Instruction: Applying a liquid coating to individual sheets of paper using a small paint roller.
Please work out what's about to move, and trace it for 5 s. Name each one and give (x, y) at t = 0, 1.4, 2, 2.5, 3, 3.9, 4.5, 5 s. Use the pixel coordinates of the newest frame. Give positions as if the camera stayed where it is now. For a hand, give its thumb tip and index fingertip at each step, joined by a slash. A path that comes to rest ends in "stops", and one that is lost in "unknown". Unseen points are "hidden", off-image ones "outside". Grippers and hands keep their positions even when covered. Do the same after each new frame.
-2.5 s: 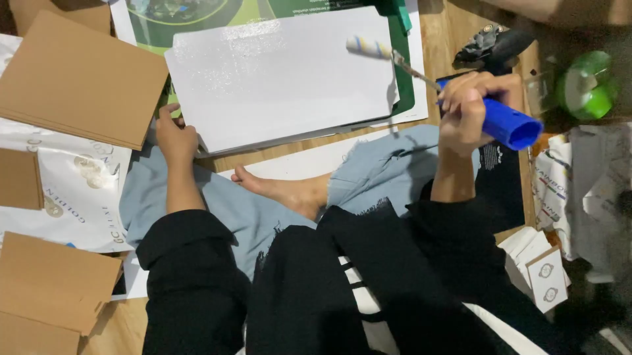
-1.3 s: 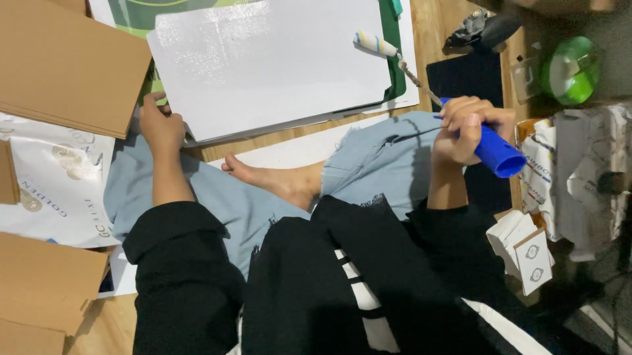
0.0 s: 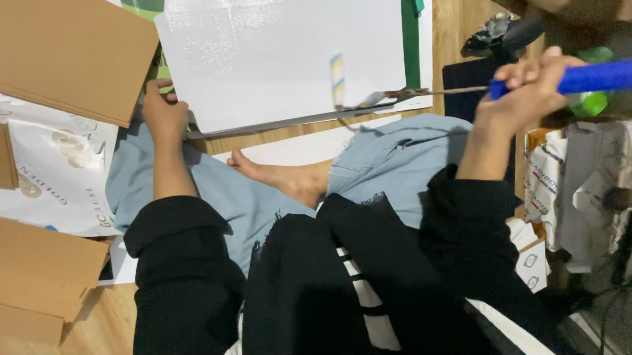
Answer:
small paint roller with blue handle: (494, 90) (543, 61) (487, 84) (453, 81) (351, 106) (268, 120) (221, 66) (362, 119)
white paper sheet with notched corners: (281, 54) (281, 54) (281, 54) (300, 46) (295, 50) stops
left hand: (173, 109)/(172, 85) (173, 104)/(171, 88) (171, 107)/(173, 90) (207, 97)/(206, 78) (177, 101)/(178, 93) (186, 106)/(187, 106) (173, 107)/(183, 117) (174, 104)/(183, 92)
right hand: (557, 51)/(548, 67) (621, 29)/(589, 43) (559, 41)/(536, 65) (515, 34)/(514, 46) (384, 100)/(395, 85) (285, 153)/(301, 157) (241, 86)/(249, 87) (411, 93)/(430, 87)

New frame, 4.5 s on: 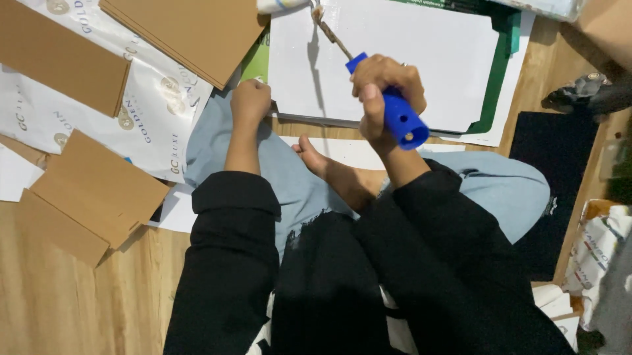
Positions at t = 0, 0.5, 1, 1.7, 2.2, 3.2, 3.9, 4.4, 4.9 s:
small paint roller with blue handle: (357, 65) (470, 142) (551, 107) (418, 98) (393, 97) (421, 95) (579, 136) (530, 91) (608, 125)
left hand: (258, 89)/(263, 101) (260, 87)/(269, 78) (262, 87)/(269, 83) (257, 75)/(270, 77) (230, 56)/(248, 52) (213, 62)/(244, 59) (284, 69)/(272, 53) (267, 65)/(264, 50) (267, 63)/(266, 56)
right hand: (369, 86)/(373, 89) (534, 129)/(554, 129) outside (462, 58)/(453, 82) (433, 59)/(448, 65) (482, 54)/(482, 69) outside (591, 72)/(571, 91) outside

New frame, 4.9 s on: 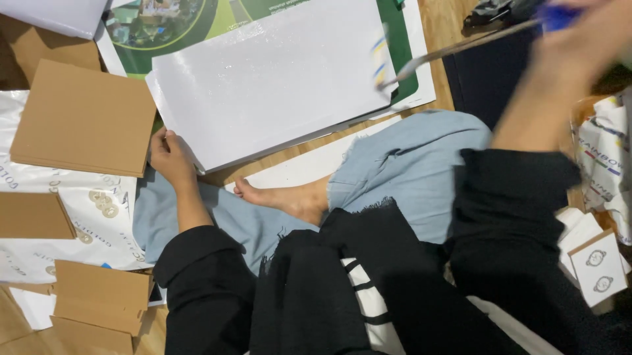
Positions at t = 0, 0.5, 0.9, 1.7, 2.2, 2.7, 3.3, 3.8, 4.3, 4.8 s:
small paint roller with blue handle: (541, 22) (366, 78) (441, 114) (394, 40) (411, 45) (432, 25) (446, 11) stops
white paper sheet with notched corners: (272, 81) (272, 81) (272, 81) (272, 81) (272, 81) (294, 81) (291, 79) (279, 89) (275, 94) (278, 96)
left hand: (168, 134)/(168, 127) (169, 135)/(169, 129) (167, 134)/(169, 129) (175, 138)/(173, 134) (163, 127)/(162, 115) (218, 107)/(213, 89) (182, 113)/(173, 89) (156, 151)/(153, 142) (160, 155)/(155, 146) (162, 156)/(154, 146)
right hand: outside (374, 39)/(414, 13) (477, 145)/(500, 140) (417, 43)/(424, 43) (434, 26)/(443, 34) unknown

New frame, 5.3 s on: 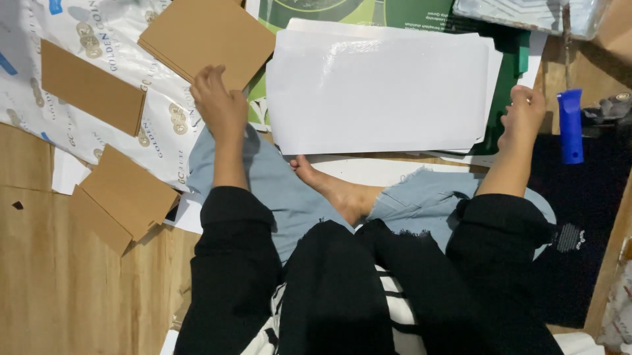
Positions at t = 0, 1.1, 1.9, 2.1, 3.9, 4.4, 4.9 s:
white paper sheet with notched corners: (378, 94) (378, 94) (378, 94) (379, 93) hidden outside outside
left hand: (228, 95)/(223, 71) (194, 83)/(204, 64) (263, 102)/(262, 71) (283, 104)/(260, 90) unknown
right hand: (518, 91)/(516, 86) (532, 89)/(530, 85) (551, 89)/(552, 80) (527, 114)/(527, 106) (509, 90)/(506, 92) (526, 91)/(519, 90) (520, 96)/(519, 98)

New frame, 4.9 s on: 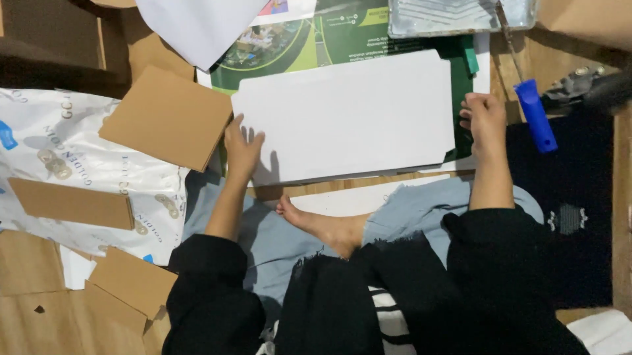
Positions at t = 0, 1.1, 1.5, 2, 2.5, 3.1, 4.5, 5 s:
small paint roller with blue handle: (525, 87) (502, 30) (441, 6) (446, 34) (442, 59) (443, 51) (452, 50) (442, 50)
stack of square brown cardboard: (168, 118) (168, 118) (168, 118) (168, 118) (168, 118) (168, 118) (216, 59) (214, 54)
white wrapping paper with gold logos: (79, 177) (79, 177) (79, 177) (79, 177) (79, 177) (50, 207) (69, 194) (69, 194)
left hand: (261, 135)/(239, 116) (301, 164)/(272, 128) (305, 170)/(277, 128) (303, 168)/(276, 126) (233, 156)/(235, 138) (174, 186)/(156, 181) (241, 111)/(228, 91) (276, 63)/(246, 51)
right hand: (470, 96)/(471, 96) (498, 47)/(506, 37) (425, 38)/(425, 30) (437, 65)/(440, 58) (428, 93)/(434, 87) (429, 82)/(434, 78) (435, 85)/(442, 76) (424, 87)/(433, 77)

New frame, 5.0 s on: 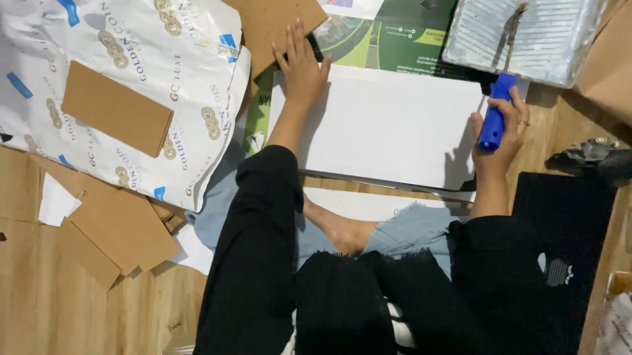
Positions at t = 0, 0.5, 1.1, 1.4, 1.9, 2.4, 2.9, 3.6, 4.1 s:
small paint roller with blue handle: (505, 81) (506, 87) (516, 96) (510, 109) (515, 105) (512, 106) (500, 122) (547, 52) (504, 114)
stack of square brown cardboard: (276, 25) (191, 50) (137, 84) stops
narrow brown cardboard piece: hidden (258, 90) (258, 90) (266, 78) (261, 73) (127, 41) (119, 60) stops
left hand: (331, 52)/(305, 32) (103, 27)/outside (172, 83)/(133, 81) (266, 101)/(272, 95) (265, 116)/(256, 104) (95, 28)/(86, 10) (300, 131)/(288, 102) (311, 136)/(288, 107) (309, 137)/(288, 107)
right hand: (477, 112)/(490, 104) (477, 117)/(489, 110) (496, 135)/(519, 122) (485, 150)/(509, 135) (490, 144)/(512, 131) (483, 141)/(506, 129) (471, 157)/(483, 147) (538, 51)/(557, 46) (490, 154)/(494, 144)

